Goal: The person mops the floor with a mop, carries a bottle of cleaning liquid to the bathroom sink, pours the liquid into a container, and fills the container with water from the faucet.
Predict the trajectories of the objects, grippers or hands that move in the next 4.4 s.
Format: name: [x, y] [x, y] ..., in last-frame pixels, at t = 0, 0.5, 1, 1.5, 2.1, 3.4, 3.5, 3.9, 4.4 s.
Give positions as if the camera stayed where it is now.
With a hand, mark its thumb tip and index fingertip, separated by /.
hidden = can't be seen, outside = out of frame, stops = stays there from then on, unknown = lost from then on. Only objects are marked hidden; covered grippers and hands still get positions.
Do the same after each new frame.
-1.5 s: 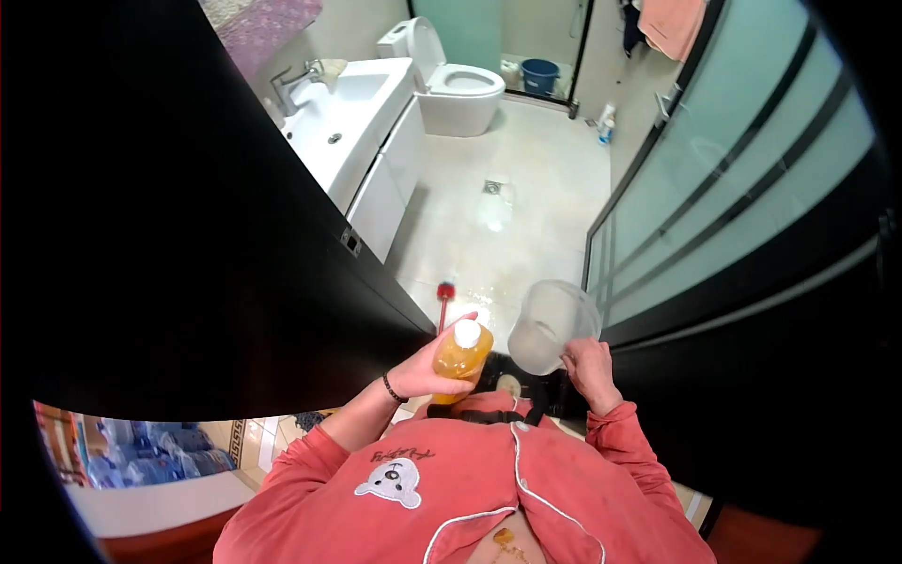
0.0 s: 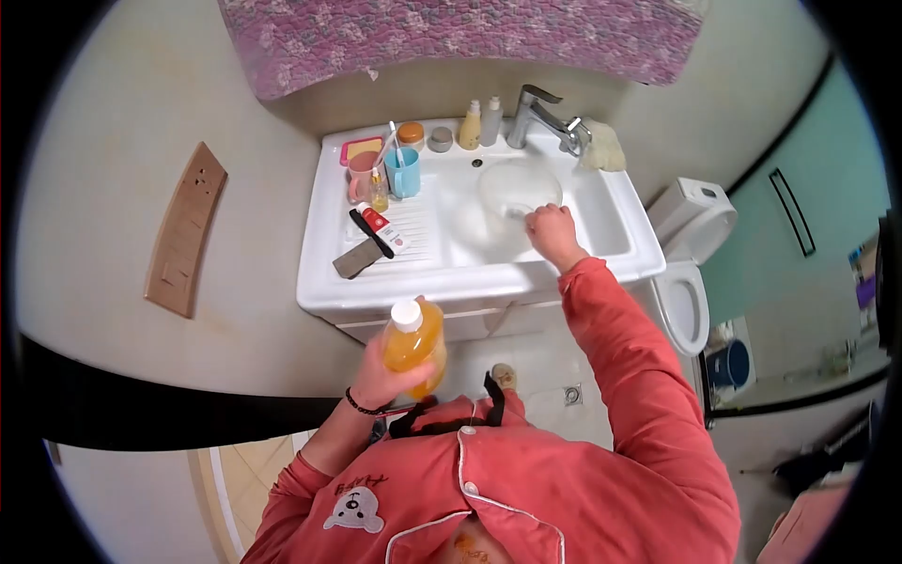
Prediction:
clear bottle of orange cleaning liquid: [416, 347] [529, 253] [554, 232] [542, 233] [535, 232] [527, 237] stops
white bottle cap: [406, 314] [521, 216] [574, 198] [561, 195] [566, 175] [578, 262] stops
clear plastic measuring jug: [516, 197] [515, 216] stops
left hand: [431, 369]/[424, 318] [551, 257]/[524, 229] [565, 244]/[540, 204] [562, 243]/[545, 219] [553, 239]/[549, 226] [536, 209]/[536, 221] stops
right hand: [532, 226]/[534, 227] [566, 209]/[561, 197] [565, 202]/[570, 193] [566, 206]/[558, 194] [578, 188]/[571, 177] [581, 254]/[576, 260] stops

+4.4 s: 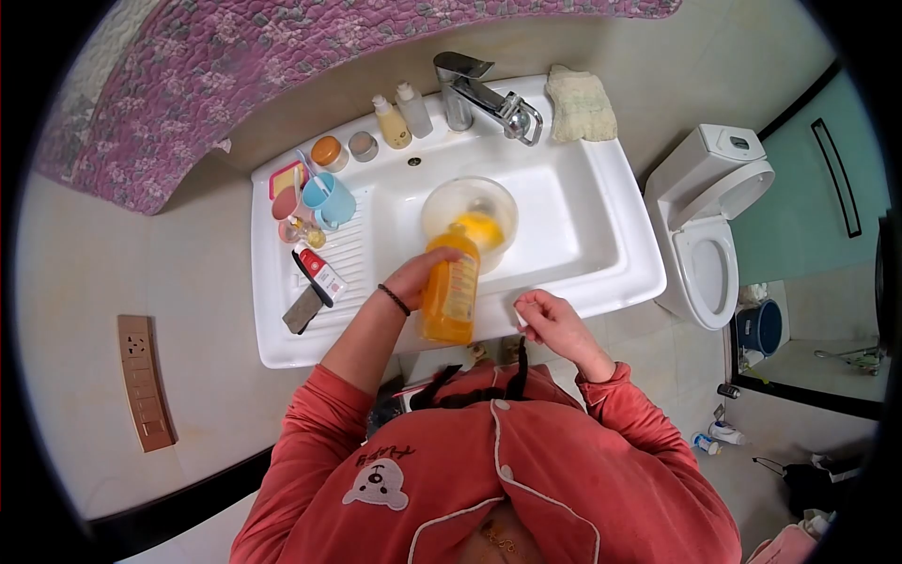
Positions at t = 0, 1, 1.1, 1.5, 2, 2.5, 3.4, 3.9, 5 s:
clear bottle of orange cleaning liquid: [450, 285] [450, 288] [450, 288] [451, 289] [443, 299] [425, 357] [433, 364] [404, 346] [276, 304]
white bottle cap: [519, 317] [518, 314] [517, 315] [512, 296] [449, 261] [400, 352] [419, 355] [388, 324] [246, 290]
left hand: [457, 251]/[466, 258] [458, 253]/[467, 261] [457, 254]/[466, 261] [459, 262]/[468, 262] [464, 314]/[465, 277] [441, 379]/[459, 342] [450, 383]/[441, 323] [427, 365]/[401, 306] [280, 298]/[257, 291]

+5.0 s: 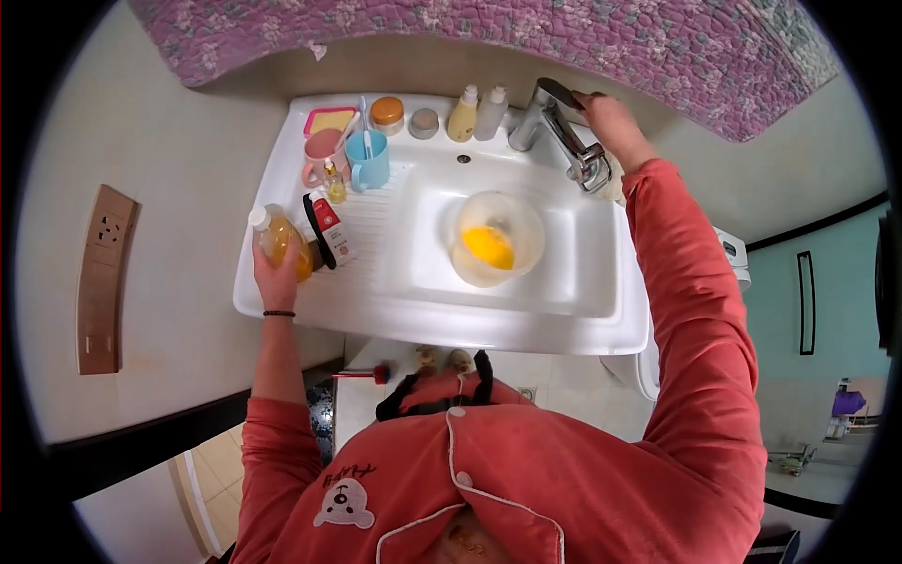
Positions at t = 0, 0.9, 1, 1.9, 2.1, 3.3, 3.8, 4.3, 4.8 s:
left hand: [293, 240]/[267, 223] [313, 276]/[284, 253] [315, 276]/[283, 253] [515, 376]/[514, 360] [551, 385]/[543, 371] [430, 491]/[422, 484] [429, 525]/[410, 510] [434, 505]/[428, 493] [466, 474]/[464, 463]
right hand: [584, 110]/[576, 97] [538, 261]/[546, 254] [529, 260]/[533, 258] [405, 366]/[404, 362] [420, 377]/[423, 371] [310, 356]/[308, 362] [297, 353]/[295, 353] [341, 403]/[346, 404] [390, 431]/[396, 429]

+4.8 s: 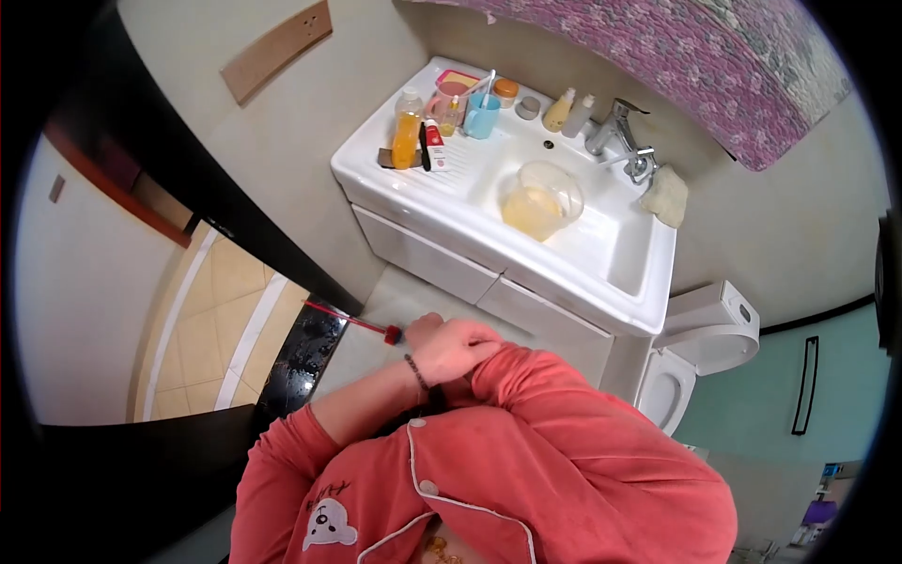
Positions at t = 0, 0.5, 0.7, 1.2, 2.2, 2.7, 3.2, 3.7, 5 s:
left hand: [486, 348]/[486, 343] outside outside [266, 478]/[261, 458] [373, 377]/[379, 358] [378, 385]/[379, 379] [381, 383]/[380, 375] stops
right hand: [400, 345]/[404, 348] [469, 362]/[471, 360] [473, 365]/[476, 365] [462, 368]/[464, 365] [474, 366]/[477, 366] [477, 371]/[481, 368] [476, 367]/[479, 367] [474, 363]/[476, 363] [563, 228]/[564, 232]

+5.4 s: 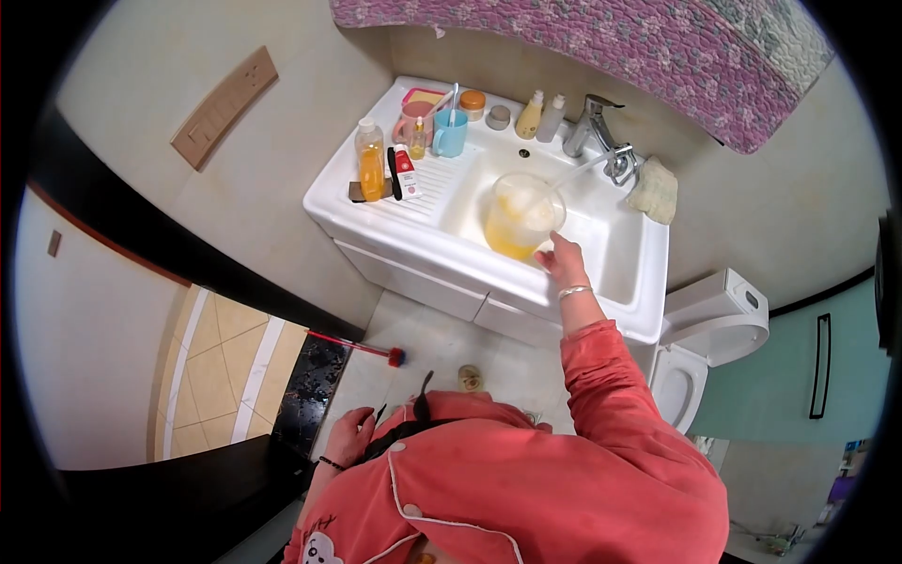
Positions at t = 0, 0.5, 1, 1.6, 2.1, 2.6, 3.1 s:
left hand: [371, 419]/[371, 412] [371, 420]/[371, 413] [376, 418]/[374, 411] [404, 397]/[402, 391] [437, 371]/[432, 362] [469, 270]/[472, 260] [514, 228]/[509, 228]
right hand: [553, 231]/[551, 240] [547, 224]/[542, 233] [546, 225]/[545, 225] [545, 224]/[545, 229] [622, 110]/[622, 100] [607, 132]/[610, 119] [599, 243]/[603, 230]

